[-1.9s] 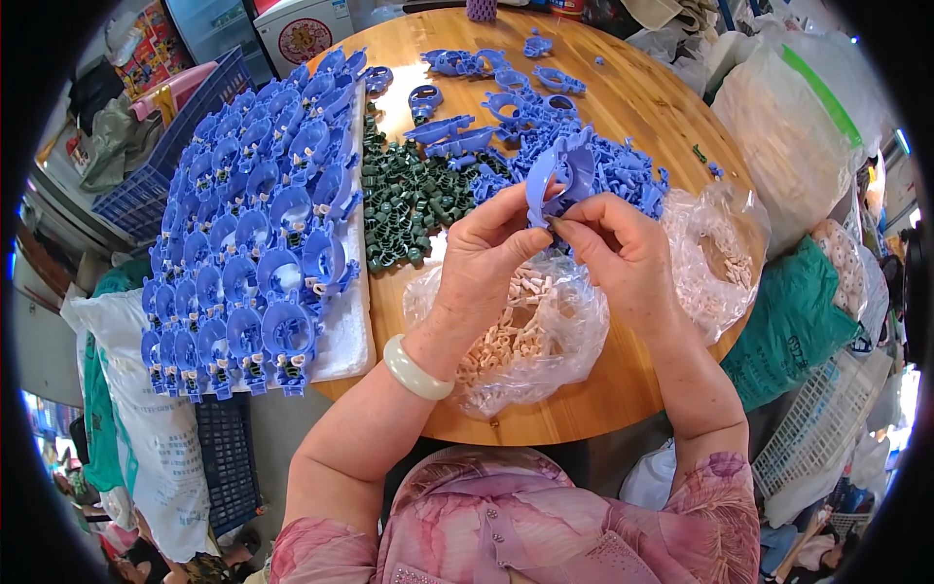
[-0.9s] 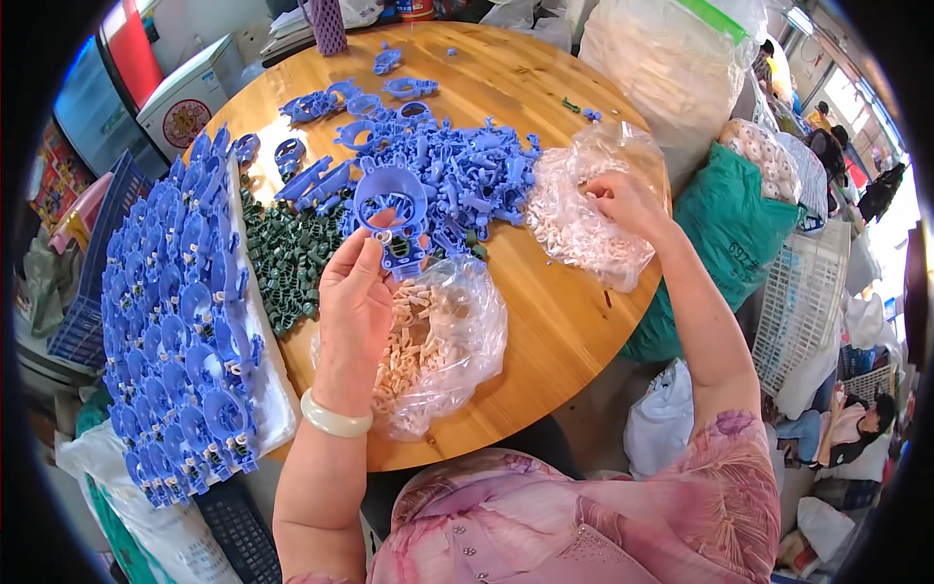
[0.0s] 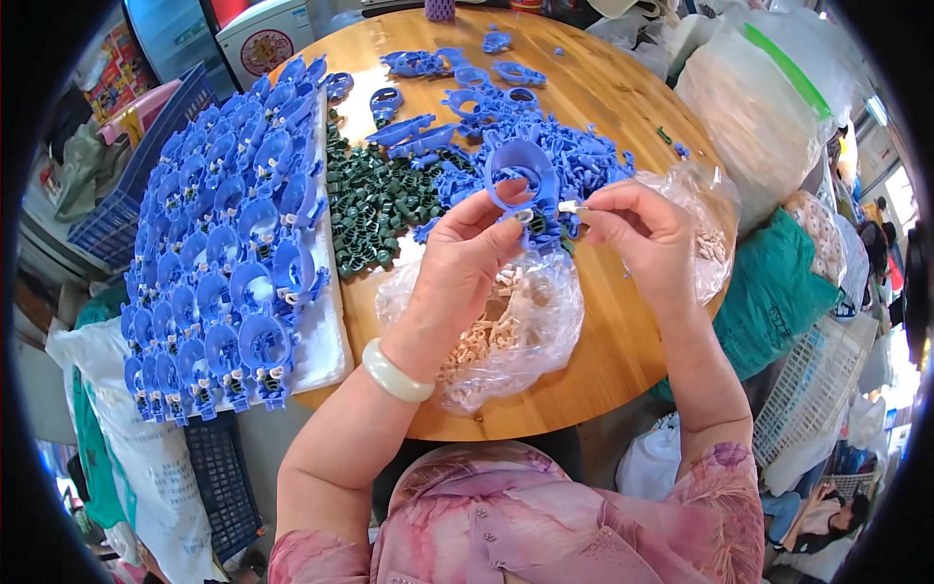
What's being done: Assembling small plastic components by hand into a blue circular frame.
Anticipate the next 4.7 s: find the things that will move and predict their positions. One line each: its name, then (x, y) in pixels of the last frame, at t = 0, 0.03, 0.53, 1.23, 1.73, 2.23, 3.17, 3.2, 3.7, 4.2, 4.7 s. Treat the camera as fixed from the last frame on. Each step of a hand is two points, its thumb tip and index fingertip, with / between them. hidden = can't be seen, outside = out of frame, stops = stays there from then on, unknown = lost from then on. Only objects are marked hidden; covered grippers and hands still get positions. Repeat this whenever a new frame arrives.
blue circular plastic frame: (524, 184) (522, 183) (532, 207) (542, 211) (541, 215) (543, 218) (540, 213) (540, 213) (542, 208) (559, 219) (565, 203)
small pale pink plastic piece: (524, 216) (524, 216) (545, 237) (552, 243) (552, 245) (550, 246) (548, 247) (548, 247) (544, 245) (537, 236) hidden
small pale pink plastic piece: (569, 207) (564, 207) (551, 208) (558, 216) (558, 214) (557, 219) (556, 228) (556, 228) (557, 229) (560, 247) hidden
left hand: (517, 222)/(517, 183) (519, 224)/(515, 179) (544, 253)/(524, 181) (551, 262)/(534, 183) (550, 265)/(537, 184) (549, 267)/(539, 188) (547, 262)/(536, 191) (547, 263)/(537, 191) (546, 261)/(538, 193) (522, 228)/(531, 194) (542, 274)/(572, 234)
right hand: (593, 213)/(589, 207) (587, 213)/(585, 207) (563, 216)/(573, 211) (576, 225)/(582, 222) (567, 225)/(574, 227) (566, 234)/(570, 231) (573, 236)/(578, 230) (573, 236)/(577, 229) (569, 233)/(575, 229) (584, 191)/(564, 184) (588, 188)/(579, 204)

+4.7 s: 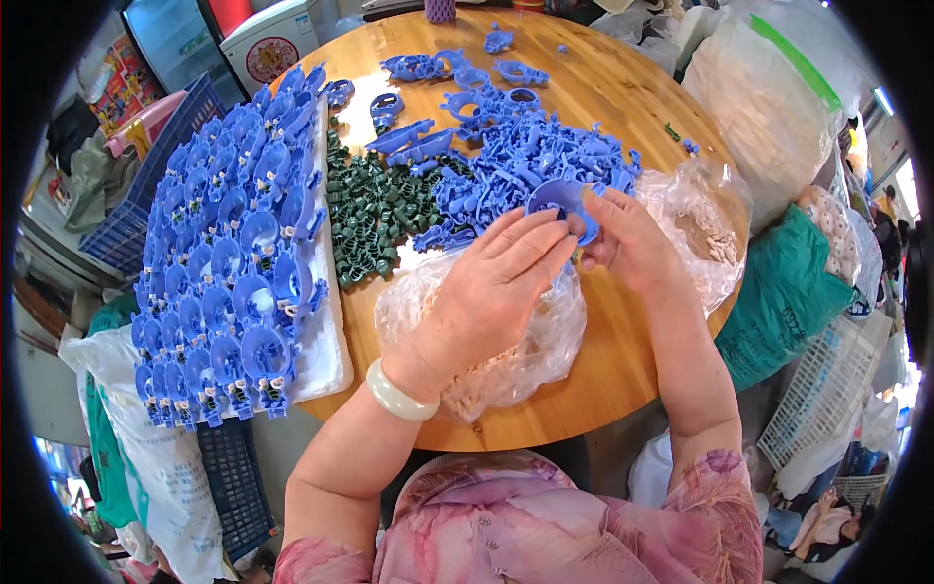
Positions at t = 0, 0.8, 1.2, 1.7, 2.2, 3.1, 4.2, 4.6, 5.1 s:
blue circular plastic frame: (563, 209) (547, 222) (542, 223) (503, 198) (517, 209) (539, 234) (544, 253) stops
small blue plastic piece: hidden hidden hidden (589, 211) (591, 198) (535, 207) (534, 232) stops
left hand: (540, 284)/(569, 242) (508, 233)/(520, 200) (504, 227)/(517, 200) (463, 208)/(473, 181) (480, 218)/(488, 190) (511, 235)/(522, 212) (512, 237)/(526, 223) stops
right hand: (588, 192)/(579, 208) (563, 217)/(558, 214) (571, 204)/(556, 215) (592, 214)/(591, 200) (591, 212)/(585, 193) (545, 211)/(542, 200) (561, 248)/(546, 229) (563, 236)/(548, 214) (562, 236)/(546, 217)

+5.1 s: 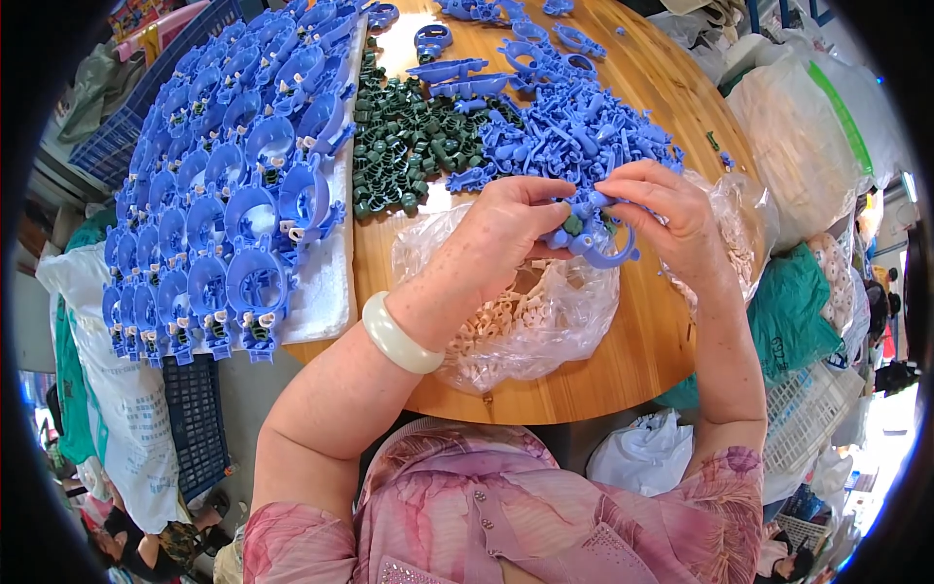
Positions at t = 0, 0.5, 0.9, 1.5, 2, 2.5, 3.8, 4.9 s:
blue circular plastic frame: (597, 231) (595, 232) (594, 236) (594, 245) (594, 247) (590, 222) (556, 164) (567, 174)
small blue plastic piece: (597, 199) (593, 204) (594, 208) (593, 215) (591, 220) (581, 199) (534, 148) (545, 154)
small blue plastic piece: hidden hidden hidden hidden hidden hidden (591, 201) (621, 262)
left hand: (567, 205)/(580, 195) (568, 205)/(579, 195) (569, 211)/(573, 192) (570, 213)/(570, 197) (574, 219)/(575, 193) (561, 198)/(568, 170) (517, 145)/(522, 126) (524, 156)/(530, 137)
right hand: (617, 212)/(607, 188) (616, 216)/(607, 193) (613, 222)/(604, 199) (612, 224)/(600, 205) (611, 228)/(606, 211) (636, 200)/(627, 174) (598, 209)/(607, 194) (634, 276)/(622, 250)

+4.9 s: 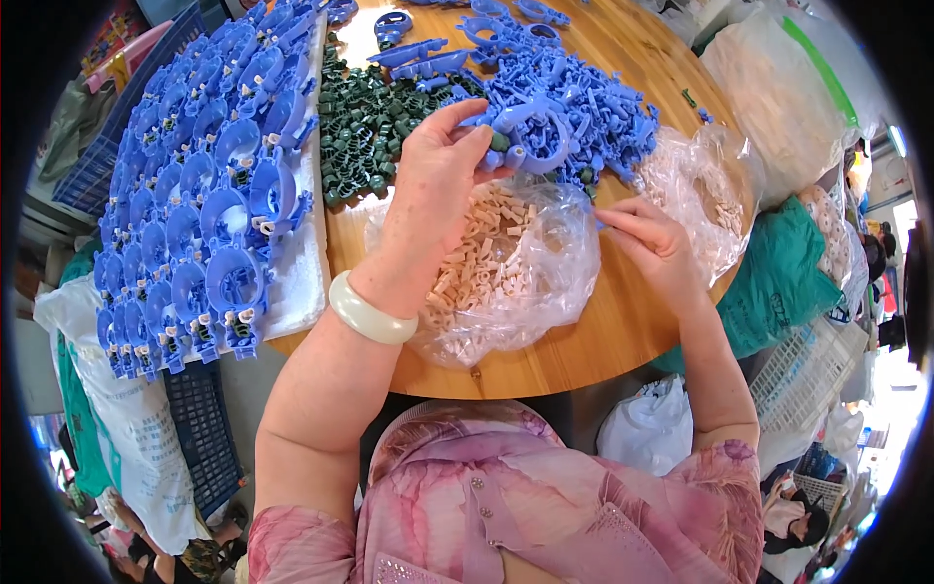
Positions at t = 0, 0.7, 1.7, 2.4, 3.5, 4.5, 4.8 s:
blue circular plastic frame: (531, 139) (546, 149) (550, 171) (549, 174) (549, 180) (581, 149) (566, 122)
small blue plastic piece: (506, 121) (523, 132) hidden hidden hidden hidden hidden
small blue plastic piece: (600, 223) (636, 214) (559, 176) (553, 180) (549, 189) hidden hidden
left hand: (485, 125)/(490, 106) (506, 138)/(506, 114) (520, 152)/(518, 133) (520, 153)/(514, 133) (521, 161)/(514, 136) (536, 170)/(546, 117) (512, 162)/(514, 89)
right hand: (615, 236)/(600, 211) (633, 229)/(633, 208) (566, 190)/(561, 165) (569, 194)/(556, 171) (562, 199)/(554, 180) (611, 173)/(617, 154) (642, 157)/(647, 127)

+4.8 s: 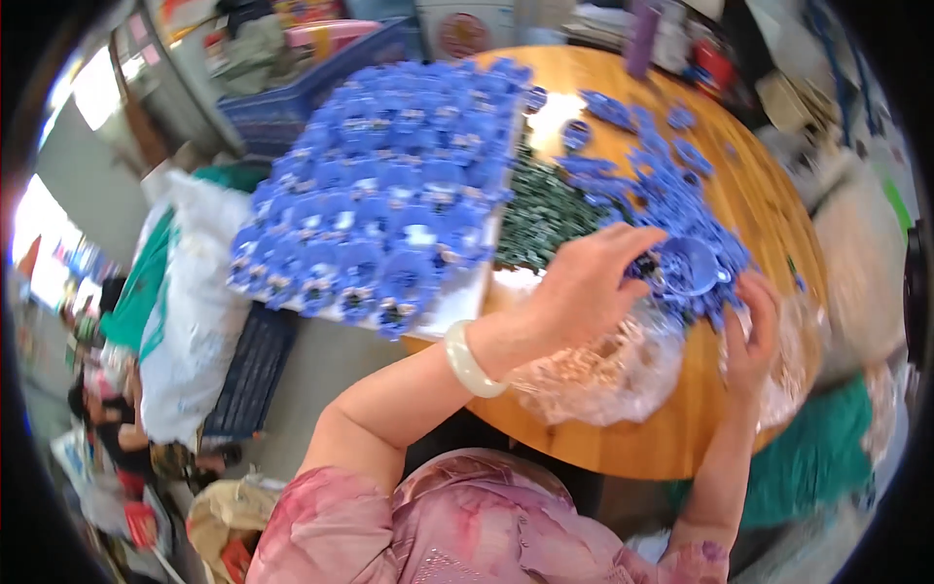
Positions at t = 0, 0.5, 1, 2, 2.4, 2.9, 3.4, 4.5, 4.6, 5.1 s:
blue circular plastic frame: (682, 267) (343, 117) (327, 135) hidden hidden hidden hidden hidden hidden hidden
blue circular plastic frame: (601, 185) (601, 185) (601, 185) (601, 185) (612, 187) (676, 242) (710, 287) (697, 251) (691, 258) (676, 259)
left hand: (638, 284)/(655, 233) (330, 139)/(318, 114) (323, 149)/(308, 132) (425, 121)/(417, 98) (594, 181)/(591, 179) (658, 241)/(656, 234) (681, 315)/(693, 303) (673, 253)/(689, 261) (672, 259)/(687, 266) (659, 262)/(677, 268)
right hand: (728, 306)/(737, 283) (712, 300)/(712, 289) (703, 302)/(701, 292) (698, 298)/(695, 289) (700, 298)/(696, 291) (707, 290)/(713, 264) (715, 294)/(711, 274) (686, 339)/(684, 324) (687, 339)/(688, 324) (699, 344)/(702, 335)

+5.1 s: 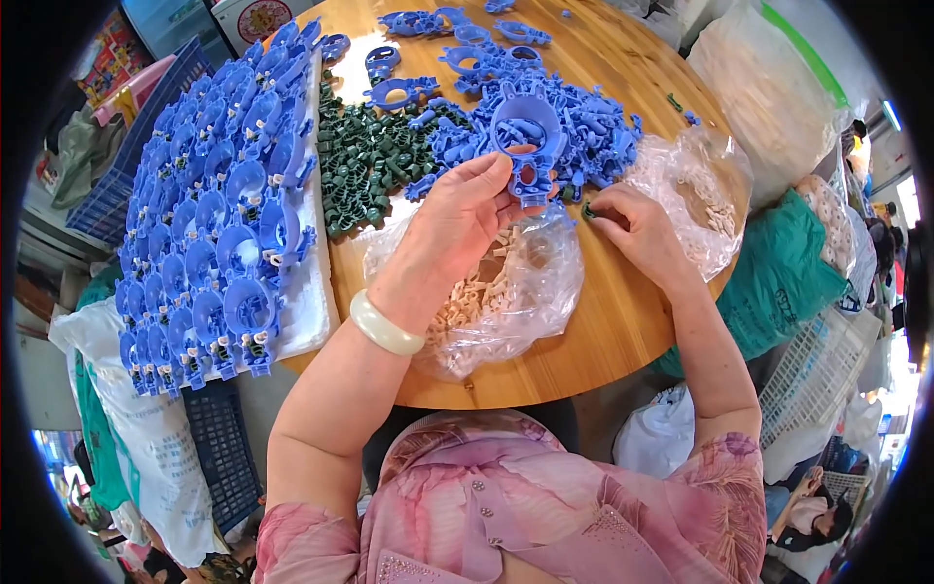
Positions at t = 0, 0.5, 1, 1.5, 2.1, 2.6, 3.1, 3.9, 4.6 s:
blue circular plastic frame: (527, 140) (530, 145) (546, 154) (547, 157) (539, 149) (538, 147) (493, 120) (480, 115) (502, 133)
small dark green plastic piece: (590, 212) (586, 208) (544, 195) (546, 199) (537, 194) (537, 191) (498, 155) (490, 148) (506, 166)
left hand: (507, 153)/(534, 151) (510, 158)/(539, 157) (521, 168)/(544, 173) (528, 172)/(548, 173) (521, 167)/(542, 168) (515, 162)/(542, 163) (475, 129)/(503, 134) (461, 121)/(488, 126) (481, 135)/(509, 143)
right hand: (600, 220)/(599, 209) (593, 215)/(596, 209) (563, 208)/(562, 194) (561, 217)/(562, 201) (554, 216)/(548, 195) (555, 212)/(550, 189) (546, 201)/(544, 176) (520, 227)/(523, 223) (570, 203)/(553, 194)

